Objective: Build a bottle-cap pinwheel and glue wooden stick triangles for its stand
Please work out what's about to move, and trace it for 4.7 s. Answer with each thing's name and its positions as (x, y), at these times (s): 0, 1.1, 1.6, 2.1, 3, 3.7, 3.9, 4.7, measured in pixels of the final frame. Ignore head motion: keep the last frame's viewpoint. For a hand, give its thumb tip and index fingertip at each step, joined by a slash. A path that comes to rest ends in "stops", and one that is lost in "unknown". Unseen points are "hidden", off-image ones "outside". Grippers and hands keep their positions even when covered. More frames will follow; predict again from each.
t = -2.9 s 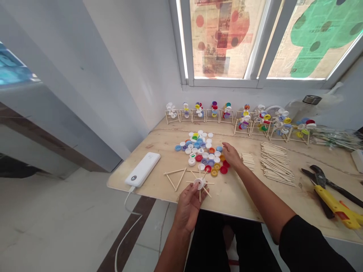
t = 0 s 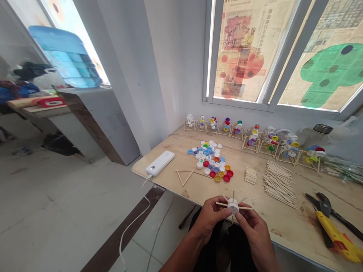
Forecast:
white cap hub with stick spokes: (233, 206) (235, 200) (230, 193) (228, 192) (229, 192) (227, 191) stops
yellow hot glue gun: (339, 240) (339, 240) (339, 240) (339, 240) (338, 237) (308, 227) (275, 219) (254, 218)
left hand: (234, 211)/(233, 205) (236, 205)/(234, 197) (231, 196)/(225, 189) (228, 195)/(224, 188) (230, 197)/(225, 190) (229, 195)/(224, 187) (230, 196)/(225, 188) (228, 199)/(225, 189)
right hand: (235, 213)/(234, 206) (237, 206)/(236, 199) (281, 218)/(273, 209) outside (348, 253)/(335, 231) (295, 229)/(291, 222) (266, 226)/(263, 216) (248, 222)/(253, 229)

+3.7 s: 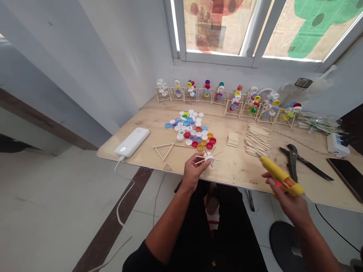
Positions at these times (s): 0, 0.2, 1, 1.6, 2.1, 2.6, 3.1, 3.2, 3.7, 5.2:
yellow hot glue gun: (281, 177) (254, 175) (234, 178) stops
right hand: (270, 180)/(267, 174) (245, 182)/(243, 174) (229, 182)/(233, 187) (229, 181)/(233, 185) (229, 180)/(234, 186) stops

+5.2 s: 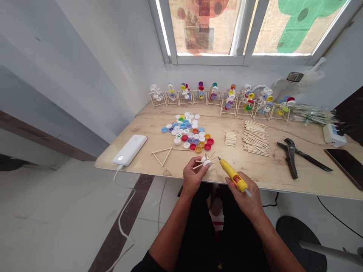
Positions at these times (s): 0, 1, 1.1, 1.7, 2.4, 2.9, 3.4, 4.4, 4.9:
white cap hub with stick spokes: (206, 161) (204, 160) (205, 160) (198, 157) (190, 157) (190, 157) (194, 157) (204, 160) (204, 161)
yellow hot glue gun: (234, 176) (291, 172) (297, 171) (297, 166) (300, 169) stops
red bottle cap: (207, 147) (207, 147) (207, 147) (207, 147) (207, 147) (206, 146) (221, 153) (222, 157) (217, 158)
left hand: (209, 166)/(204, 160) (207, 164)/(202, 159) (207, 164)/(202, 159) (200, 161)/(196, 155) (192, 160)/(188, 155) (192, 160)/(189, 155) (198, 160)/(195, 156) (208, 162)/(204, 161) (207, 163)/(205, 160)
right hand: (228, 179)/(235, 188) (293, 179)/(289, 167) (299, 178)/(294, 167) (305, 169)/(298, 158) (223, 154)/(221, 150) (205, 149)/(206, 142) (219, 156)/(218, 151) (223, 162)/(220, 154) (217, 163)/(214, 155)

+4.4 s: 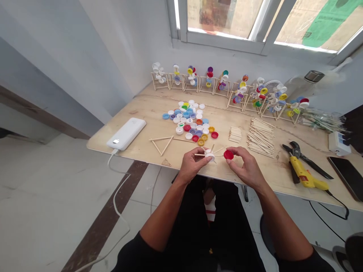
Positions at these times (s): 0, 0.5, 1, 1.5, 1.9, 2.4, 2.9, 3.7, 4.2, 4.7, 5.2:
white cap hub with stick spokes: (209, 155) (209, 156) (209, 156) (209, 157) (209, 158) (211, 161) (213, 164) (213, 162) (211, 161) (208, 161) (206, 159)
red bottle cap: (229, 154) (222, 155) (222, 157) (222, 158) (221, 159) (224, 163) (226, 168) (224, 171) (221, 170) (218, 169) (216, 168)
left hand: (213, 158)/(208, 156) (212, 160)/(209, 156) (213, 160)/(208, 157) (212, 161)/(207, 158) (212, 161)/(208, 158) (213, 164)/(208, 161) (216, 168)/(215, 162) (218, 168)/(215, 161) (213, 167)/(211, 160) (211, 166)/(209, 160) (208, 163)/(207, 158)
right hand: (228, 160)/(226, 151) (222, 161)/(220, 151) (221, 162)/(219, 154) (221, 163)/(219, 155) (229, 159)/(225, 150) (227, 160)/(224, 156) (224, 162)/(222, 163) (219, 163)/(219, 167) (218, 161)/(216, 165) (215, 161)/(214, 166) (213, 159)/(212, 164)

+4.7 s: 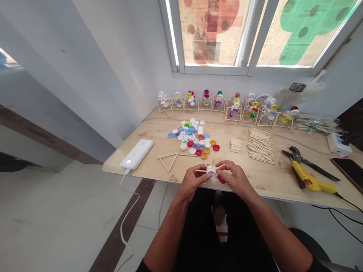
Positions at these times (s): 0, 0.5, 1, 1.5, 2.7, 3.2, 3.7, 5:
white cap hub with stick spokes: (211, 172) (209, 170) (197, 164) (195, 164) (195, 165) (205, 165) (212, 166) (213, 168)
red bottle cap: (221, 178) (219, 177) (209, 167) (207, 166) (207, 167) (217, 167) (224, 168) (225, 170)
yellow bottle cap: (207, 151) (207, 151) (207, 151) hidden hidden (283, 233) (235, 173) (235, 172)
left hand: (214, 175)/(212, 171) (212, 173)/(210, 169) (197, 163)/(196, 162) (194, 163)/(195, 161) (194, 163)/(195, 161) (205, 166)/(204, 164) (213, 166)/(210, 164) (214, 169)/(211, 167)
right hand: (218, 171)/(217, 176) (216, 170)/(215, 174) (220, 158)/(216, 156) (209, 152)/(204, 148) unknown

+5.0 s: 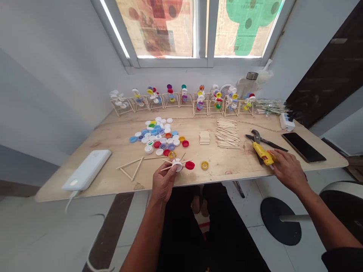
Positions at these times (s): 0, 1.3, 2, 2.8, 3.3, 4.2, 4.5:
yellow hot glue gun: (263, 153) (219, 175) (206, 177) (203, 178) (203, 178) (203, 178) (209, 180)
right hand: (273, 164)/(270, 151) (216, 182)/(214, 174) (205, 184)/(207, 183) (203, 182)/(205, 184) (203, 182)/(205, 184) (204, 183)/(205, 185) (208, 185)/(207, 181)

